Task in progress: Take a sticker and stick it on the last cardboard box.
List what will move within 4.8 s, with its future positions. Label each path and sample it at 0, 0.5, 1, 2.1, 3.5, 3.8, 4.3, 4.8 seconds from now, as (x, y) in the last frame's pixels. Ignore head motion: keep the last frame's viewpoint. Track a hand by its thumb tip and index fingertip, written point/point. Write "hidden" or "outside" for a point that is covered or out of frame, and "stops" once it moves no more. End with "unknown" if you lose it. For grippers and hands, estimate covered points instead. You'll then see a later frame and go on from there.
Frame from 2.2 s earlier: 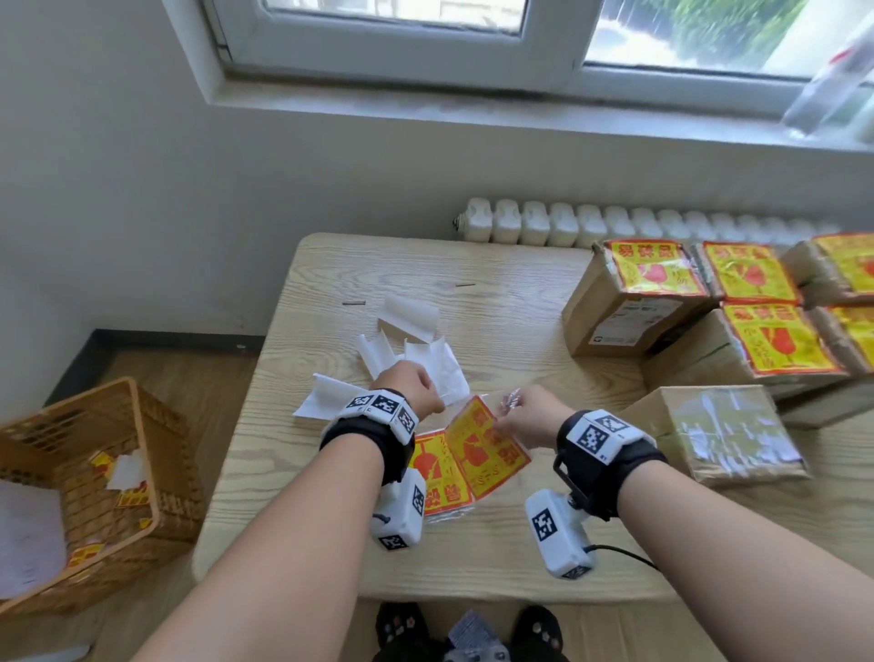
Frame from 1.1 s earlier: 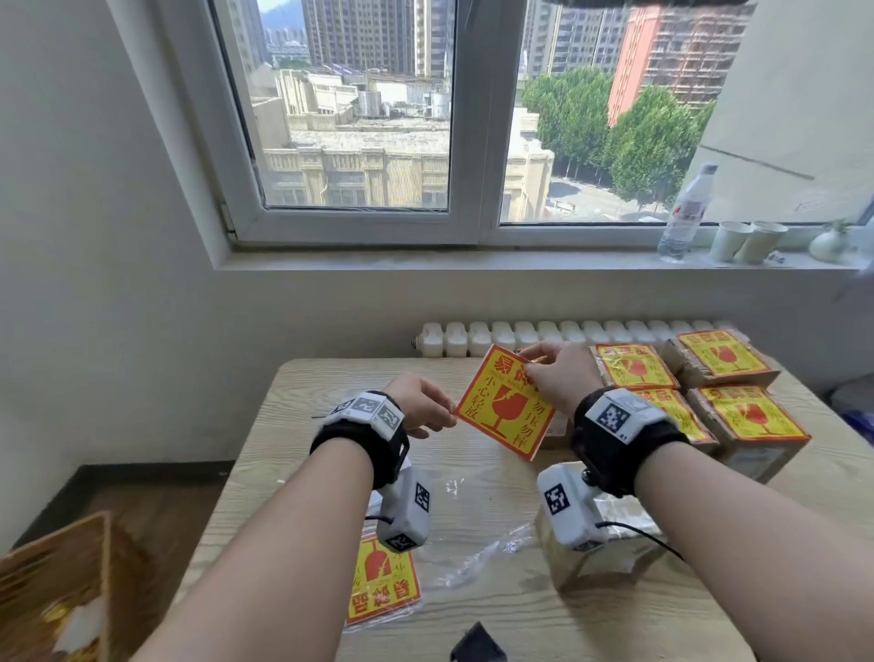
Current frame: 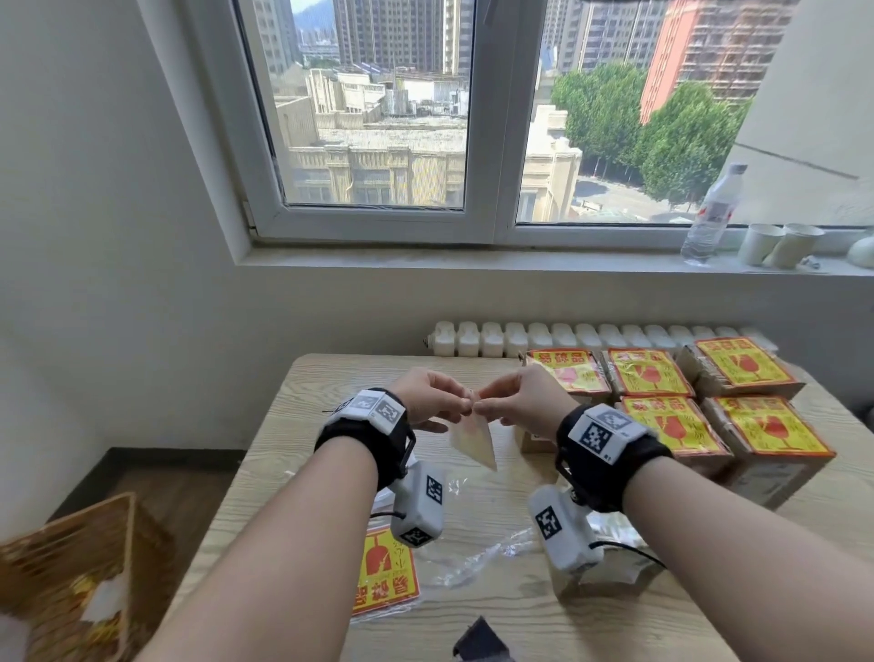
yellow and red fragile sticker: (472, 437) (485, 422) (473, 382) (459, 400) (481, 405) (462, 406) (498, 408) (592, 421)
white sticker backing paper: hidden hidden (457, 361) (392, 423) (405, 476) stops
left hand: (469, 406)/(472, 401) (482, 374)/(472, 378) (466, 373)/(460, 371) (367, 420)/(360, 421) (381, 433)/(367, 427) (420, 385)/(422, 410) (476, 397)/(473, 399) (545, 414)/(554, 405)
right hand: (471, 406)/(472, 400) (479, 382)/(478, 390) (466, 380)/(473, 379) (473, 398)/(474, 403) (489, 410)/(485, 416) (470, 405)/(469, 407) (512, 416)/(514, 406) (635, 423)/(629, 418)

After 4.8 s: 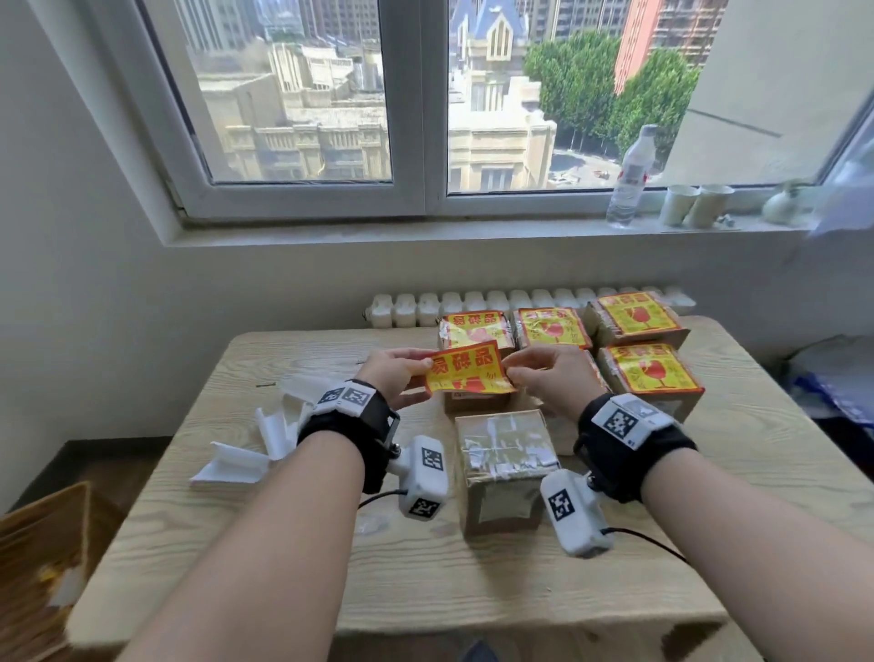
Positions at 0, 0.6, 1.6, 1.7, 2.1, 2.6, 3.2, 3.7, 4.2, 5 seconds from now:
yellow and red fragile sticker: (470, 370) (501, 400) (507, 435) (508, 434) (506, 436) (506, 439) (506, 440) (507, 441) (510, 444) (470, 400)
taped cardboard box: (505, 468) (505, 468) (505, 468) (505, 468) (505, 468) (505, 468) (505, 468) (505, 468) (508, 478) (470, 435)
left hand: (428, 367)/(439, 359) (474, 422)/(456, 393) (486, 449)/(480, 422) (484, 446)/(477, 421) (483, 452)/(473, 422) (482, 455)/(471, 414) (486, 459)/(449, 404) (484, 459)/(476, 405) (494, 454)/(497, 414) (429, 417)/(443, 392)
right hand: (506, 369)/(500, 364) (537, 395)/(532, 391) (543, 436)/(536, 415) (544, 437)/(537, 416) (541, 440)/(533, 418) (525, 452)/(528, 422) (527, 452)/(532, 400) (520, 459)/(524, 403) (519, 463)/(515, 410) (493, 413)/(507, 417)

